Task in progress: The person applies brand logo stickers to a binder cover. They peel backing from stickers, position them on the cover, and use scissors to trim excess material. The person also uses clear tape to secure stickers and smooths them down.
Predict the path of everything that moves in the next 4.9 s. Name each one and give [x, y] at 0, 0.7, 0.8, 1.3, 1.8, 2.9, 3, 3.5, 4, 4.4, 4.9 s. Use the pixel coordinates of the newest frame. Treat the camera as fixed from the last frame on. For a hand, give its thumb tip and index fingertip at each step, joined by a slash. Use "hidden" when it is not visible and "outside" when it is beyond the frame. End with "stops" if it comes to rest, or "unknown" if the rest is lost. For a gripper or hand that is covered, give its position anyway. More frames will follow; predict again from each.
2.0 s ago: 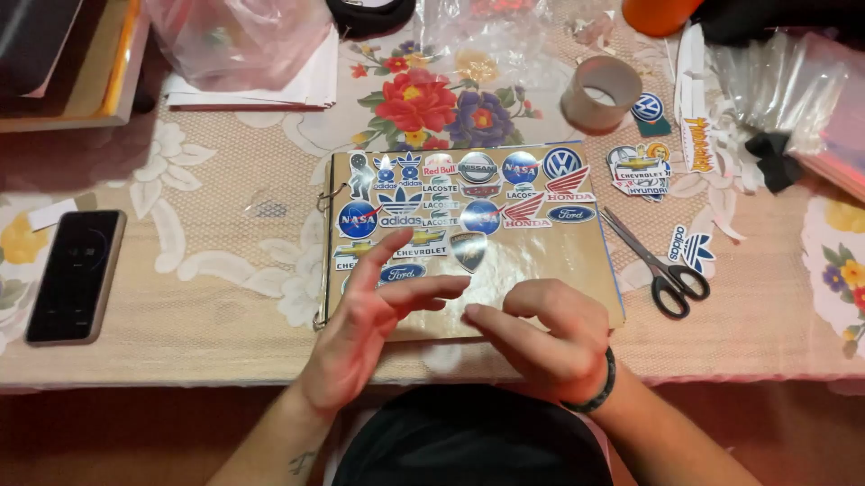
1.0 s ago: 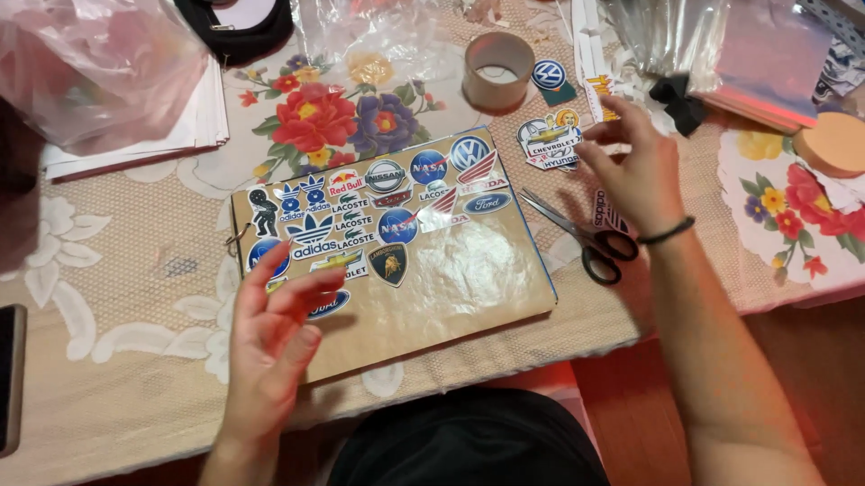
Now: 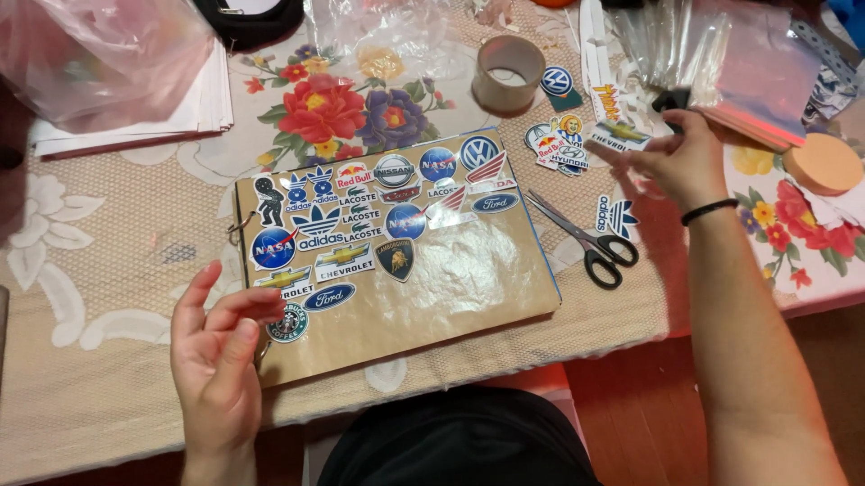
Chevrolet sticker: [620, 135] hidden hidden hidden [607, 150] stops
Hyundai sticker: [569, 157] [573, 152] [573, 155] [564, 165] [421, 398] [414, 408] [401, 405] [445, 230] [443, 241] [442, 242] [430, 243]
left hand: [250, 324]/[217, 267] [260, 337]/[198, 289] [262, 337]/[202, 289] [272, 362]/[194, 319] [404, 411]/[394, 407] [395, 426]/[364, 452] [388, 412]/[319, 432] [305, 351]/[242, 333] [307, 351]/[252, 329] [309, 349]/[257, 329] [312, 347]/[273, 321]
right hand: [627, 158]/[663, 118] [571, 163]/[600, 112] [569, 163]/[598, 115] [576, 168]/[592, 137] [461, 403]/[459, 386] [463, 409]/[446, 393] [441, 404]/[432, 391] [459, 214]/[443, 178] [449, 225]/[434, 195] [448, 229]/[441, 192] [426, 248]/[431, 207]

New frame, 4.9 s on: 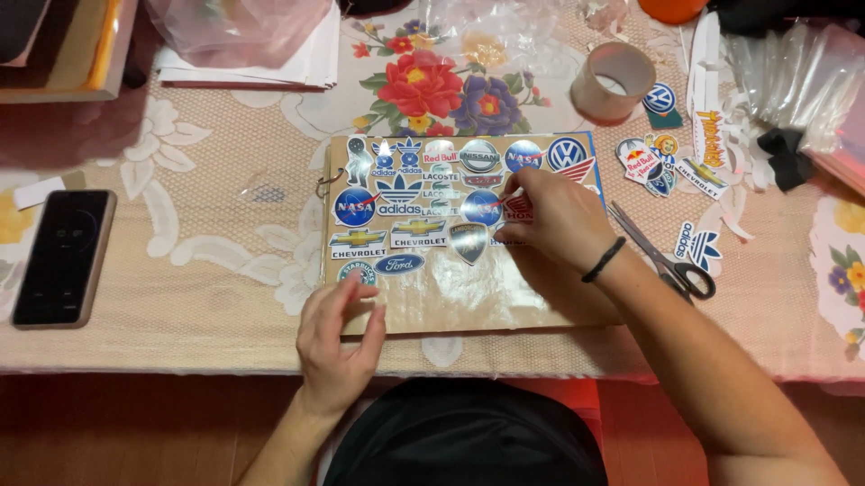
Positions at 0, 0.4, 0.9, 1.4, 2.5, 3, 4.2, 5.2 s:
strip of clear tape: hidden [507, 252] [533, 246] [544, 262] [545, 283] [537, 283] [529, 291] [551, 300]
left hand: [380, 308]/[356, 273] [482, 296]/[502, 265] [505, 281]/[521, 246] [518, 275]/[518, 295] [526, 291]/[530, 245] [521, 290]/[520, 213] [511, 292]/[522, 217] [544, 311]/[546, 297]
right hand: [497, 239]/[511, 200] [520, 235]/[509, 229] [544, 252]/[545, 244] [575, 249]/[554, 252] [551, 299]/[554, 281] [556, 281]/[556, 286] [539, 291]/[550, 288] [557, 305]/[564, 290]

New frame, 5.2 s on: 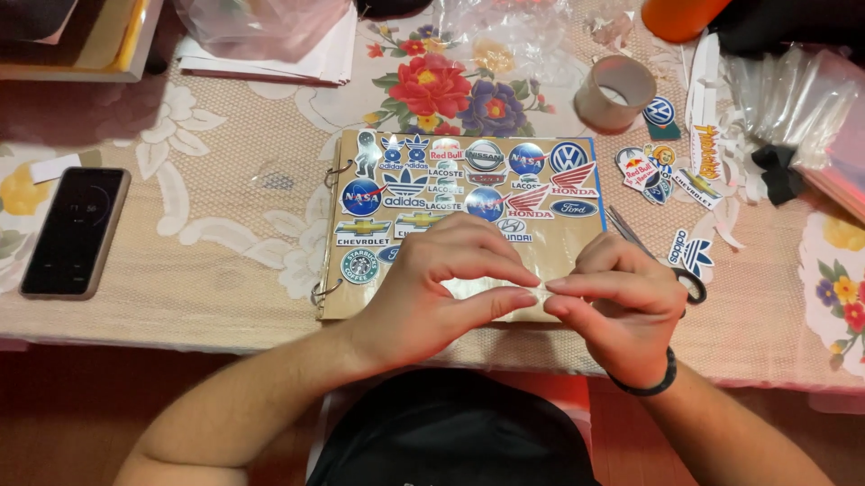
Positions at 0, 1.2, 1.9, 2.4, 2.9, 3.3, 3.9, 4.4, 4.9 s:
black-handled scissors: [665, 267] [665, 267] [684, 265] [551, 318] [550, 319] [553, 320] [562, 322] [589, 336] [766, 277]
strip of clear tape: [542, 292] [512, 257] [508, 263] [528, 254] [527, 256] [526, 255] [515, 247] hidden hidden
left hand: [535, 299]/[537, 286] [500, 262]/[500, 253] [499, 266]/[502, 255] [516, 255]/[524, 251] [516, 255]/[521, 249] [515, 256]/[521, 251] [505, 254]/[517, 211] [508, 271]/[502, 229] [403, 239]/[393, 206]
right hand: [548, 298]/[555, 284] [599, 253]/[613, 218] [674, 299]/[675, 270] [508, 355]/[536, 336] [505, 350]/[529, 331] [501, 348]/[534, 339] [584, 390]/[547, 383] [597, 399]/[549, 381] [744, 310]/[765, 276]

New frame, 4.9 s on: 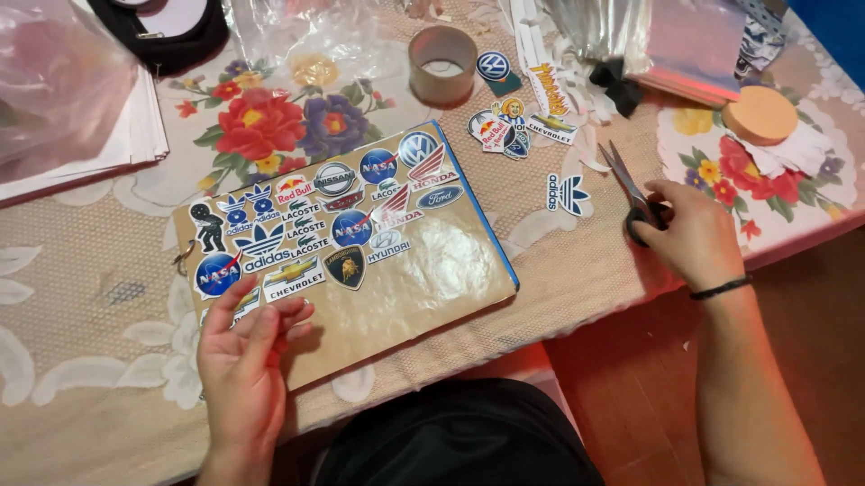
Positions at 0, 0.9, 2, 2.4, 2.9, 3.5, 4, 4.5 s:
Red Bull sticker: [491, 131] [485, 124] [348, 367] [379, 357] [437, 227] [425, 229] stops
left hand: [273, 310]/[255, 278] [202, 348]/[170, 319] [352, 358]/[317, 343] [370, 360]/[367, 345] [347, 352]/[271, 340] [308, 359]/[230, 350] [311, 361]/[237, 349] [315, 359]/[244, 347]
right hand: [639, 228]/[645, 189] [485, 126]/[504, 117] [401, 356]/[385, 345] [393, 353]/[399, 337] [448, 218]/[449, 210] [427, 221]/[436, 217] [428, 221]/[435, 202] [432, 190]/[447, 186]

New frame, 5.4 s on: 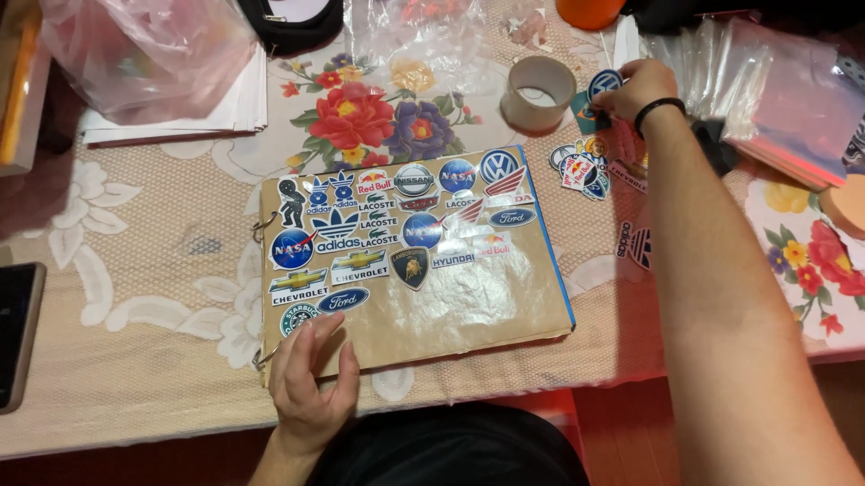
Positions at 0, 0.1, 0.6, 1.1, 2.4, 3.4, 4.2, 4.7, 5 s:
round Volkswagen sticker: [605, 85] [603, 88] [584, 111] [352, 116] [328, 150] stops
dark green sticker: [587, 112] [587, 112] [581, 96] [318, 123] [305, 150] stops
bunch of assorted logo stickers: [580, 169] [580, 169] [580, 169] [580, 169] [577, 166] [627, 124] [628, 120] [638, 114] [641, 111]
left hand: [348, 340]/[310, 329] [349, 342]/[311, 329] [346, 339]/[309, 328] [347, 343]/[302, 328] [346, 340]/[310, 318] [418, 324]/[399, 302] [338, 231]/[293, 174] [454, 155]/[459, 76] [617, 103]/outside
right hand: [591, 102]/[616, 88] [590, 103]/[616, 78] [577, 125]/[613, 107] [361, 109]/[337, 100] [561, 185]/[589, 150] [626, 109]/[636, 122] [622, 109]/[640, 110] [637, 102]/[649, 106] [646, 100]/[654, 102]

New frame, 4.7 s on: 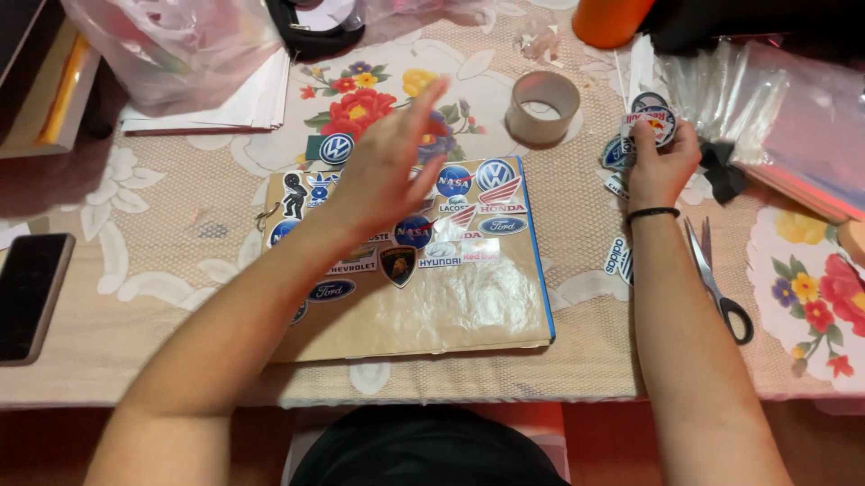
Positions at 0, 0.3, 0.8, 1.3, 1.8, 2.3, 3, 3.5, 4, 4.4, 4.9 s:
bunch of assorted logo stickers: [643, 131] [645, 128] [633, 126] [350, 89] [332, 139] stops
Adidas sticker: [620, 259] [620, 259] [620, 259] [620, 259] [620, 259] [620, 259] [623, 195] [636, 148] [404, 120] [318, 142] [279, 152]
Thrasher flame sticker: [641, 150] [641, 150] [641, 150] [641, 150] [641, 150] [641, 150] [641, 150] [636, 134] [544, 140] [443, 147] [253, 159]
left hand: [443, 157]/[445, 81] [617, 119]/[646, 17] [627, 117]/[637, 20] [344, 82]/[349, 40] [320, 123]/[321, 19] [258, 174]/[233, 132] [179, 194]/[159, 170] [179, 195]/[145, 181] [191, 194]/[133, 159] [200, 198]/[183, 175] [327, 299]/[342, 283]
right hand: [643, 119]/[655, 124] [649, 117]/[658, 119] [629, 118]/[641, 122] [664, 110]/[647, 123] [661, 112]/[654, 125] [637, 228]/[633, 217] [619, 209]/[638, 197] [630, 162]/[678, 155] [411, 147]/[407, 108] [331, 157]/[310, 100] [353, 309]/[344, 273]

